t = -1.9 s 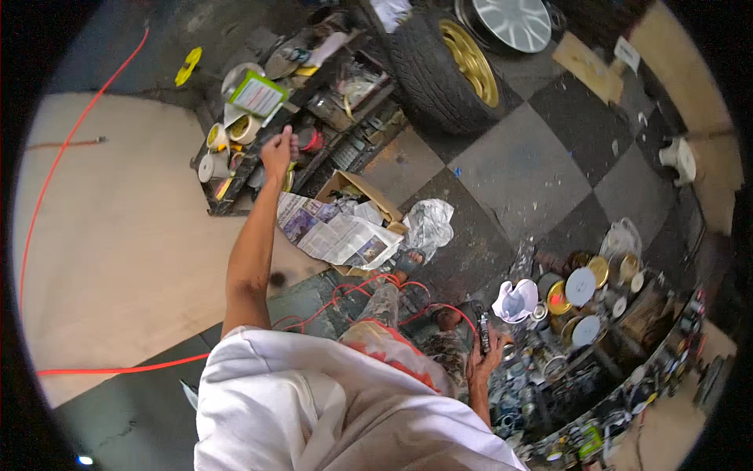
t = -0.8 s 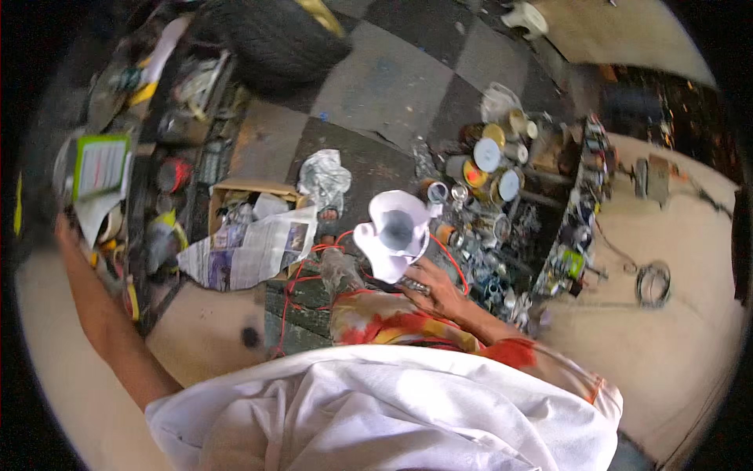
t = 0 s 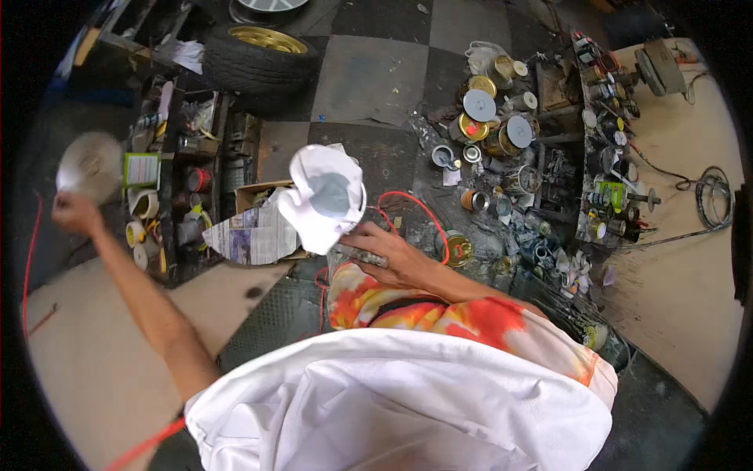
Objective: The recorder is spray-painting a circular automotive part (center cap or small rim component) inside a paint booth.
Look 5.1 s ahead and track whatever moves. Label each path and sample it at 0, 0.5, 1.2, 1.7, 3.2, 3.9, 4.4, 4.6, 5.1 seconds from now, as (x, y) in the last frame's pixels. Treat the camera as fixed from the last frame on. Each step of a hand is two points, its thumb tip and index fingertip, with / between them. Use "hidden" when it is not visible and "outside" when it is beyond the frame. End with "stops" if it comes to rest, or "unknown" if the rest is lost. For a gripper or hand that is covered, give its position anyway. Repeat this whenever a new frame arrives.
metal spray gun with paper-lined cup: (329, 212) (428, 385) outside outside outside outside stops
round wheel center cap: (91, 168) (380, 396) outside outside outside outside stops
left hand: (58, 210)/(58, 214) (367, 367)/(356, 357) outside/(345, 470) outside outside outside outside outside outside
right hand: (357, 270)/(338, 247) (445, 405)/(437, 397) outside outside outside outside stops

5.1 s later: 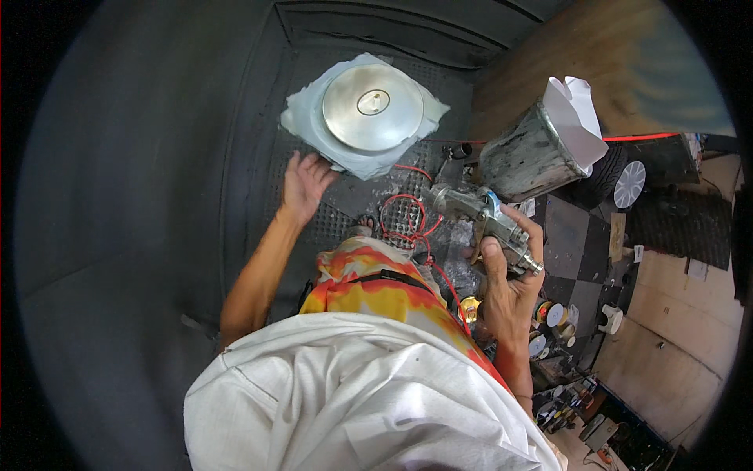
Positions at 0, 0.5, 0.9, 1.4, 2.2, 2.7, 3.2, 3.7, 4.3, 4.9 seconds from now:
metal spray gun with paper-lined cup: (518, 168) (541, 178) (515, 140) (486, 123) (483, 181) (510, 184) (475, 175) (529, 199) (508, 210) (503, 205)
left hand: (300, 152)/(324, 152) (361, 199)/(390, 211) (270, 139)/(305, 134) (314, 173)/(352, 173) (353, 202)/(382, 223) (321, 188)/(354, 202) (313, 187)/(347, 195) (318, 188)/(351, 198) (339, 199)/(373, 209) (311, 175)/(343, 166)
right hand: (487, 239)/(498, 213) (508, 232)/(525, 209) (482, 214)/(498, 184) (466, 206)/(477, 174) (442, 267)/(461, 234) (468, 252)/(490, 225) (428, 263)/(448, 232) (481, 264)/(503, 239) (471, 268)/(486, 246) (470, 271)/(485, 244)

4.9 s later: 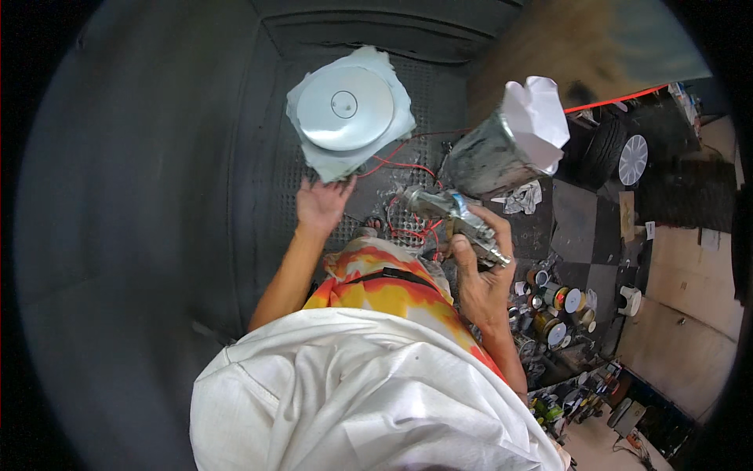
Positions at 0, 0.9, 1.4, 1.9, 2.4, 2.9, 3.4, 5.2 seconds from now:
metal spray gun with paper-lined cup: (480, 167) (473, 165) (541, 142) (477, 130) (547, 124) (534, 122) (509, 88) (551, 84)
paper-covered square turntable: (349, 115) (344, 112) (342, 113) (337, 113) (337, 113) (337, 113) (337, 113) (340, 99)
left hand: (304, 173)/(333, 161) (320, 173)/(357, 166) (277, 165)/(310, 156) (276, 169)/(307, 159) (479, 273)/(491, 254) (487, 281)/(496, 270) (361, 168)/(388, 171) (305, 158)/(340, 157)
right hand: (455, 239)/(469, 210) (448, 239)/(461, 209) (500, 198)/(518, 175) (454, 210)/(466, 179) (523, 191)/(537, 162) (503, 195)/(517, 160) (479, 155)/(492, 124) (511, 142)/(522, 117)

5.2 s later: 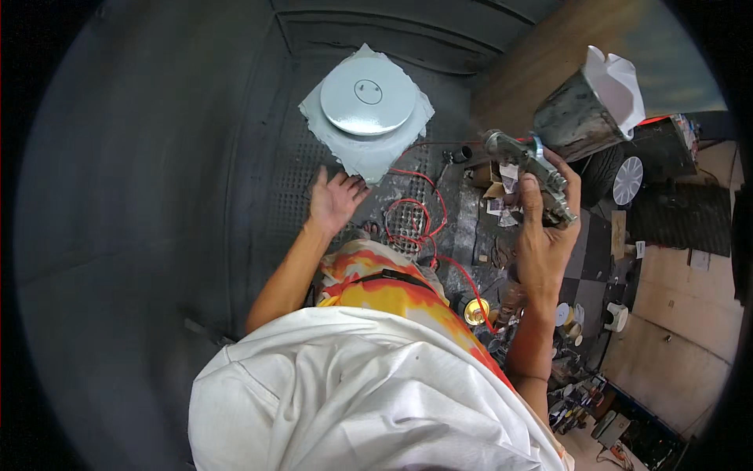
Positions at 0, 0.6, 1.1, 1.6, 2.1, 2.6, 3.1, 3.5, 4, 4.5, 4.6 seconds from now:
metal spray gun with paper-lined cup: (562, 132) (517, 124) (464, 154) (536, 154) (447, 165) (522, 158) (437, 163) (513, 151) (491, 157) (534, 161) (528, 159)
paper-covered square turntable: (366, 114) (375, 110) (356, 132) (356, 132) (356, 132) (356, 132) (355, 135) (355, 136) (360, 135) (366, 127) (367, 125)
left hand: (322, 165)/(355, 166) (333, 165)/(365, 162) (254, 158)/(282, 147) (300, 184)/(332, 183) (324, 183)/(362, 183) (330, 181)/(367, 174) (320, 183)/(355, 175) (265, 158)/(297, 143) (303, 181)/(340, 174) (298, 163)/(337, 163) (287, 150)/(321, 147)
right hand: (522, 179)/(533, 157) (491, 192)/(501, 165) (447, 221)/(456, 192) (494, 204)/(509, 180) (419, 241)/(433, 206) (481, 206)/(498, 183) (411, 237)/(422, 205) (477, 201)/(490, 180) (467, 221)/(476, 195) (506, 207)/(516, 188) (503, 209)/(512, 189)

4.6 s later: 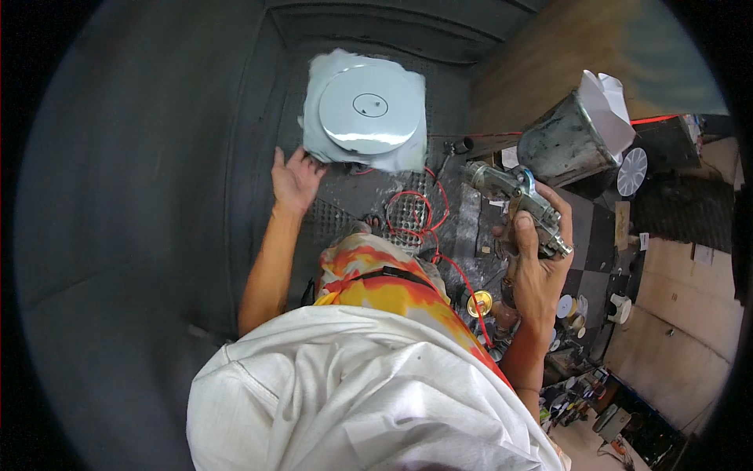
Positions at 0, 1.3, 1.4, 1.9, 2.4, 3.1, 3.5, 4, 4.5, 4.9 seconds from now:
metal spray gun with paper-lined cup: (551, 153) (517, 163) (499, 154) (552, 156) (582, 180) (585, 214) (604, 242) (625, 314) (607, 364) (591, 352)
round wheel center cap: (369, 108) (369, 108) (369, 108) (369, 108) (367, 100) (428, 100) (504, 117) (641, 242) (643, 287) (635, 302)
left hand: (278, 145)/(316, 139) (320, 191)/(349, 201) (322, 195)/(351, 204) (258, 169)/(280, 168) (297, 111)/(310, 113) (314, 102)/(321, 107) (355, 72)/(372, 73) (579, 147)/(584, 154) (645, 243)/(640, 246) (633, 276)/(628, 279)
right hand: (523, 210)/(532, 187) (488, 235)/(500, 204) (475, 239)/(485, 204) (525, 217)/(538, 192) (556, 224)/(562, 199) (558, 256)/(563, 234) (582, 279)/(586, 260) (605, 336)/(611, 324) (599, 365)/(602, 362) (592, 342)/(593, 343)

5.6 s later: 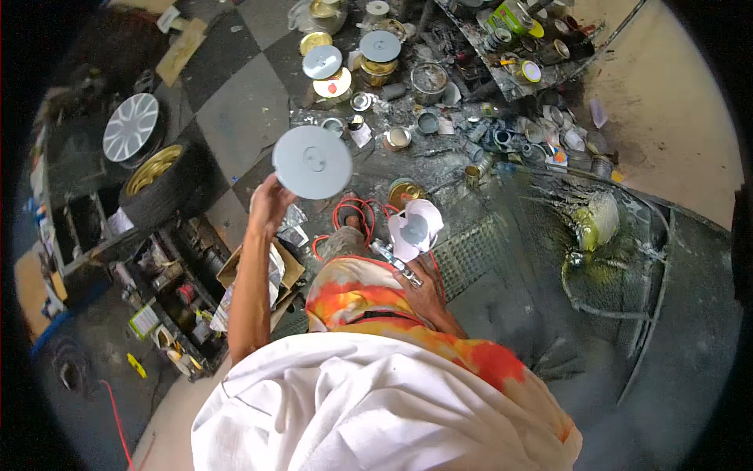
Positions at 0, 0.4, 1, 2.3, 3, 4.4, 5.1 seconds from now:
metal spray gun with paper-lined cup: (407, 241) (475, 279) (442, 344) (152, 334) (153, 337) (161, 286) (172, 304)
round wheel center cap: (312, 162) (340, 250) (238, 331) (170, 367) (173, 357) hidden (161, 350)
round wheel center cap: hidden hidden hidden (129, 335) (129, 335) (122, 316) (98, 331)
left hand: (275, 175)/(289, 170) (304, 265)/(314, 253) (229, 356)/(230, 344) (182, 377)/(179, 374) (182, 369)/(186, 365) (133, 315)/(129, 317) (102, 336)/(106, 333)
right hand: (395, 276)/(400, 257) (455, 318)/(457, 297) (417, 380)/(416, 357) (172, 359)/(170, 346) (171, 361)/(171, 348) (170, 317)/(168, 307) (184, 333)/(176, 318)

